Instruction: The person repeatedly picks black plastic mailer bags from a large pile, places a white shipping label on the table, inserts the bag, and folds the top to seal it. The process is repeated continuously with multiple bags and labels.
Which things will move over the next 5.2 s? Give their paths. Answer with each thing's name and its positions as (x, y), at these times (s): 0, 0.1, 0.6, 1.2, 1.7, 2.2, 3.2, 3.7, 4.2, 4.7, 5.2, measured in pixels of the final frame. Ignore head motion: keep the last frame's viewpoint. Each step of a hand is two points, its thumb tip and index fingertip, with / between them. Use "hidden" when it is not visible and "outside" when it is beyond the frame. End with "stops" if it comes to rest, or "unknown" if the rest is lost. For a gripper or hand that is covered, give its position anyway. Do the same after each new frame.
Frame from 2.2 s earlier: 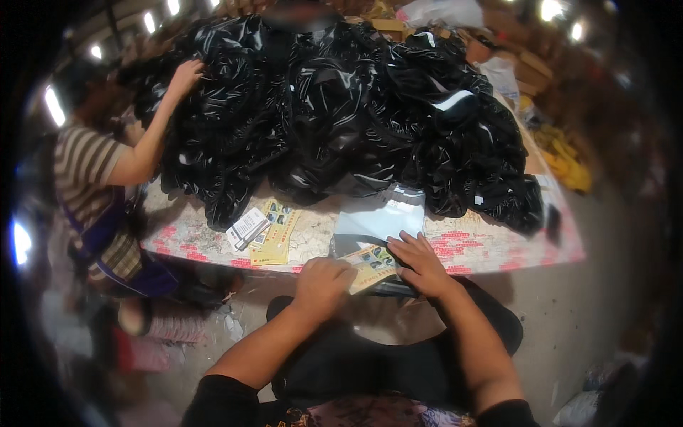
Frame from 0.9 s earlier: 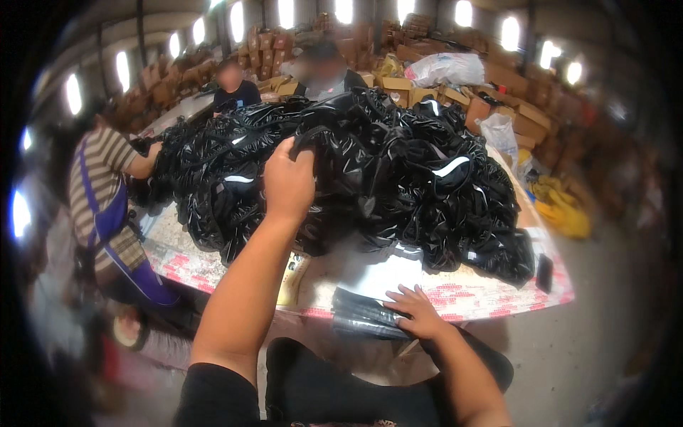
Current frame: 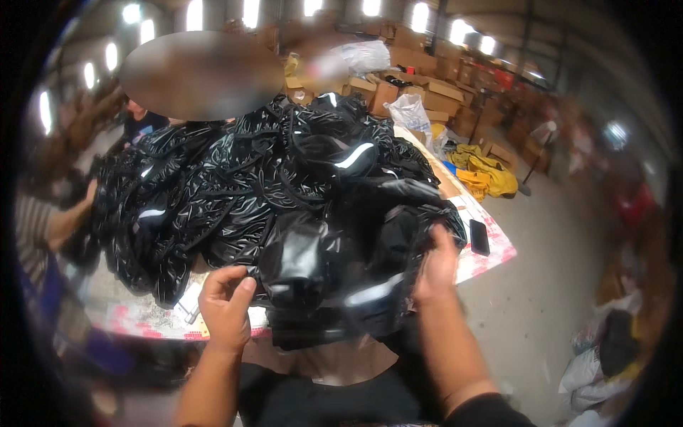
black cover with reflective stripes: (341, 267) (351, 254) (284, 294) (306, 272) (312, 303) (316, 258) (325, 284) (323, 272) (319, 277) (314, 282) (315, 289)
left hand: (251, 281)/(246, 271) (240, 276)/(233, 260) (243, 282)/(244, 268) (217, 264)/(215, 241) (268, 300)/(256, 269) (210, 263)/(214, 244) (278, 326)/(277, 318) (270, 308)/(258, 307) (305, 279)/(280, 256) (306, 301)/(306, 299) (274, 323)/(279, 307)
right hand: (439, 224)/(434, 210) (484, 195)/(477, 180) (378, 276)/(377, 245) (370, 222)/(374, 205) (352, 317)/(368, 278) (439, 234)/(427, 202) (336, 313)/(332, 306) (342, 283)/(338, 274) (332, 288)/(331, 266) (338, 300)/(331, 297) (351, 299)/(343, 288)

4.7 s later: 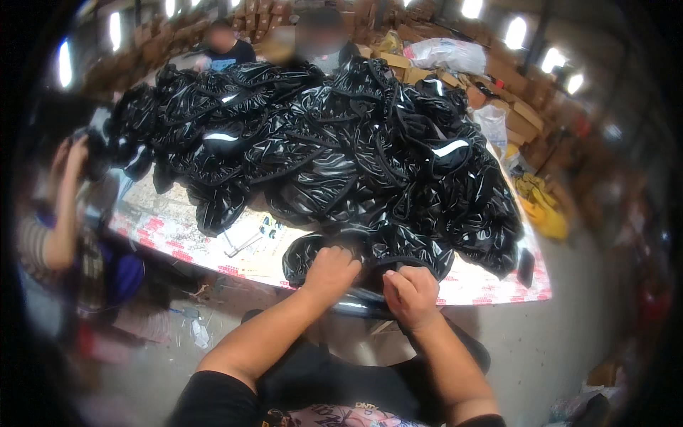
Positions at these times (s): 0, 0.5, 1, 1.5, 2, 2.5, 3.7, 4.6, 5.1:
black cover with reflective stripes: (368, 254) (364, 261) (373, 255) (389, 266) (372, 251) (369, 252) (370, 254) (365, 290) (308, 278)
white plastic mailer bag: (357, 304) (357, 304) (357, 304) (357, 304) (357, 304) (357, 304) (357, 304) (357, 304) (382, 264)
left hand: (353, 270)/(353, 269) (313, 284)/(325, 268) (334, 273)/(337, 255) (370, 290)/(383, 276) (358, 295)/(363, 282) (358, 285)/(365, 249) (361, 256)/(361, 231) (361, 309)/(355, 274) (291, 279)/(280, 255)
right hand: (391, 279)/(388, 273) (394, 282)/(391, 269) (369, 289)/(360, 280) (436, 303)/(446, 291) (356, 256)/(349, 247) (382, 263)/(379, 248) (376, 267)/(381, 257) (384, 284)/(365, 274) (368, 286)/(368, 274)

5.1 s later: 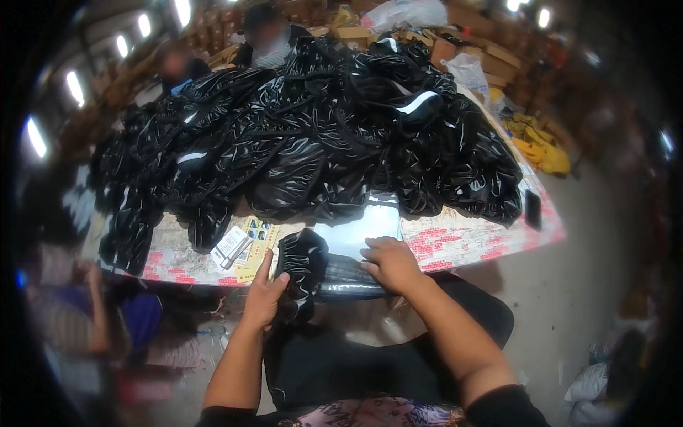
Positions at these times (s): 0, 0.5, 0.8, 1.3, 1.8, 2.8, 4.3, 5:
black cover with reflective stripes: (301, 272) (331, 264) (334, 272) (350, 267) (354, 275) hidden hidden hidden
white plastic mailer bag: (357, 243) (361, 243) (351, 236) (353, 231) (358, 239) (350, 251) (353, 260) (358, 257)
left hand: (283, 277)/(270, 256) (313, 270)/(310, 243) (325, 264)/(327, 249) (333, 251)/(338, 247) (343, 254)/(340, 246) (359, 274)/(357, 258) (350, 336)/(350, 328) (387, 317)/(385, 316)
right hand: (364, 265)/(362, 253) (369, 234)/(372, 232) (365, 251)/(363, 243) (389, 233)/(389, 230) (362, 251)/(350, 255) (374, 303)/(366, 289) (396, 313)/(386, 305) (395, 311)/(392, 300)

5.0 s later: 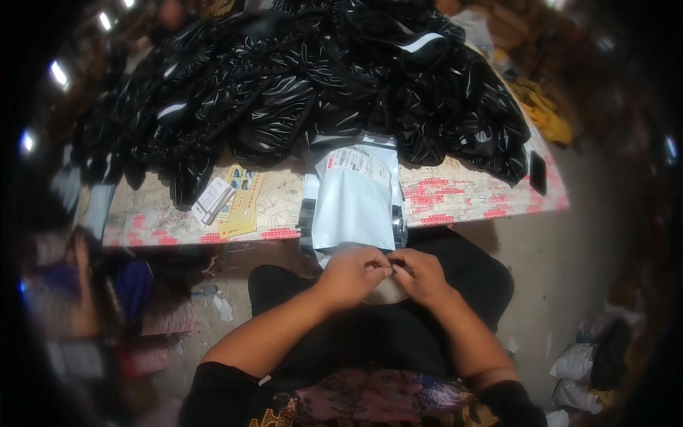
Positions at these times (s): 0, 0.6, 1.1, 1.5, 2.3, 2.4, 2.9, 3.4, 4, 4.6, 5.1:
white plastic mailer bag: (355, 205) (354, 205) (353, 206) (359, 211) (355, 198) (350, 195) (368, 188) (229, 175) hidden hidden hidden
left hand: (385, 275)/(382, 273) (376, 273)/(378, 260) (387, 274)/(385, 272) (333, 297)/(333, 294) (318, 230)/(308, 226) (329, 216)/(310, 208) (347, 217)/(343, 195) (189, 206)/(189, 194) (220, 216)/(211, 204) (214, 218)/(213, 207) (207, 206)/(205, 200)
right hand: (393, 268)/(390, 255) (393, 270)/(389, 256) (393, 273)/(388, 255) (406, 267)/(399, 256) (396, 235)/(404, 238) (392, 217)/(402, 203) (403, 222)/(392, 190) (389, 249)/(380, 213) (381, 224)/(372, 209) (374, 224)/(365, 209) (373, 225)/(367, 204)

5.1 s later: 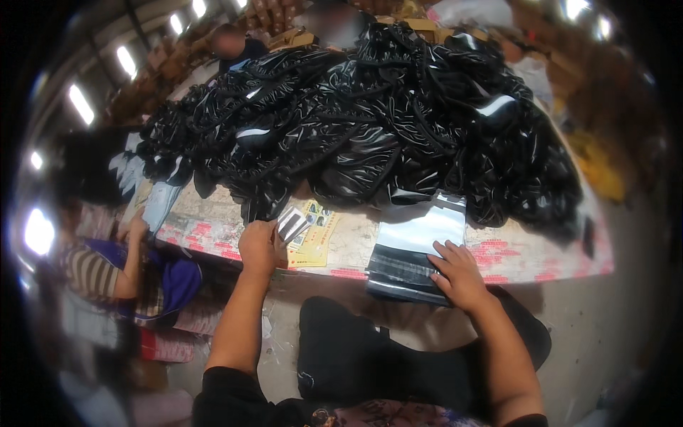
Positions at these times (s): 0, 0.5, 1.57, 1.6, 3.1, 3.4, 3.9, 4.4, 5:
small white label card: (286, 224) (422, 249) (404, 252) (404, 252) hidden hidden hidden hidden hidden
black cover with reflective stripes: (357, 163) (357, 163) (357, 163) (357, 163) (357, 163) (385, 160) (393, 155) (404, 174) (413, 223)
left hand: (281, 231)/(279, 226) (415, 266)/(415, 256) (321, 247)/(311, 235) (322, 248)/(311, 235) (408, 226)/(407, 207) (386, 173)/(383, 166) (343, 128)/(335, 118) (270, 51)/(287, 28) (332, 249)/(317, 233)
right hand: (435, 276)/(432, 256) (435, 278)/(437, 252) (435, 277)/(433, 256) (435, 277)/(434, 256) (437, 271)/(429, 255) (434, 270)/(427, 256) (433, 270)/(426, 257) (430, 272)/(430, 245) (498, 217)/(485, 221)

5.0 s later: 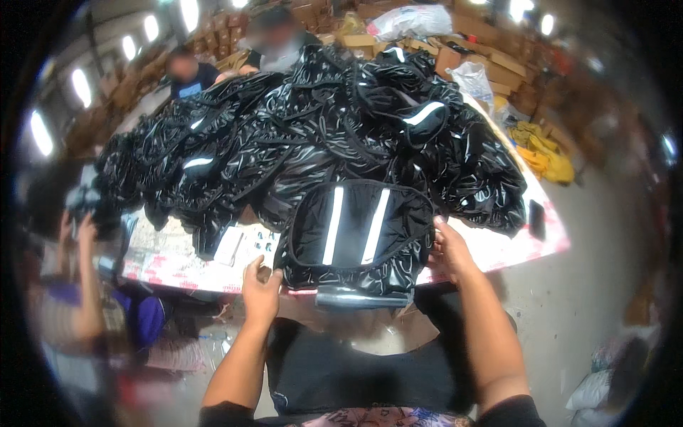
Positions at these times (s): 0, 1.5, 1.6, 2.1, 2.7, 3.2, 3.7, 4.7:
black cover with reflective stripes: (355, 235) (361, 237) (364, 240) (360, 248) (371, 241) (384, 246) (363, 233) (394, 241)
left hand: (281, 268)/(266, 255) (253, 237)/(263, 212) (273, 258)/(284, 242) (299, 294)/(313, 278) (355, 266)/(353, 251) (371, 280)/(379, 267) (367, 285)/(370, 272) (367, 254)/(355, 225)
right hand: (438, 218)/(427, 223) (470, 228)/(464, 214) (461, 250)/(456, 239) (400, 267)/(386, 244) (364, 289)/(348, 278) (454, 264)/(457, 245) (368, 262)/(359, 250) (398, 236)/(397, 223)

